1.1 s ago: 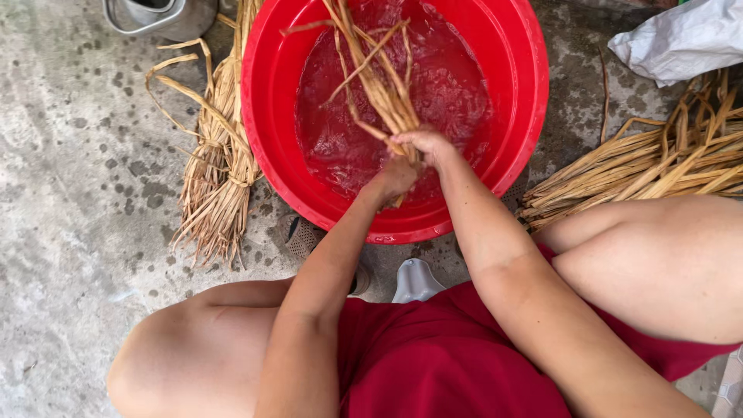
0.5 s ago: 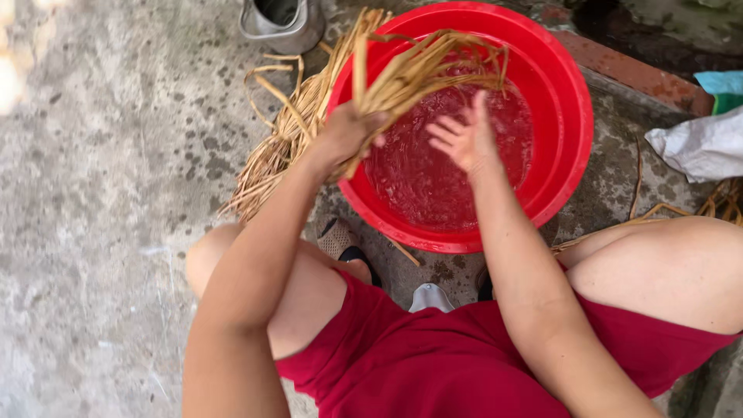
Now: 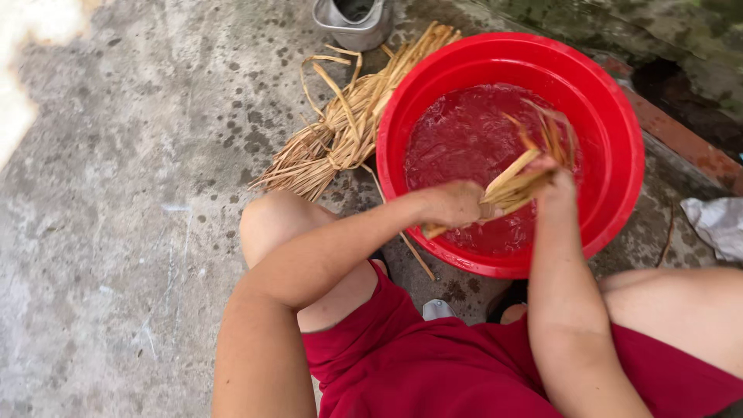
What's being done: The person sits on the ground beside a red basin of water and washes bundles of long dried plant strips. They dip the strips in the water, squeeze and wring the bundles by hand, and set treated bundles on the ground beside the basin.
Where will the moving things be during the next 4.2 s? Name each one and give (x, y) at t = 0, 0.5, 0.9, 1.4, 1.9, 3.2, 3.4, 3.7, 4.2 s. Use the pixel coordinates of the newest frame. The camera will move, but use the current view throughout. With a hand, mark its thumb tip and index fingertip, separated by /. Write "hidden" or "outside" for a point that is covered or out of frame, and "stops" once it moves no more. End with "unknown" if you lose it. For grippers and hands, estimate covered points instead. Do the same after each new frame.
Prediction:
small bundle of dried plant strips: (514, 183) (489, 127) (538, 176) (514, 115) (535, 162) (467, 155) (488, 197) (474, 149) (480, 159)
left hand: (498, 206)/(479, 217) (493, 149)/(483, 170) (516, 216)/(497, 215) (512, 140)/(507, 147) (509, 177)/(497, 183) (462, 211)/(447, 225) (466, 240)/(454, 248) (452, 186)/(446, 190) (450, 207)/(440, 203)
right hand: (566, 145)/(544, 147) (518, 127)/(486, 115) (552, 135)/(549, 132) (535, 124)/(515, 120) (587, 144)/(569, 135) (455, 156)/(444, 156) (505, 160)/(501, 161) (568, 156)/(541, 151) (503, 190)/(501, 192)

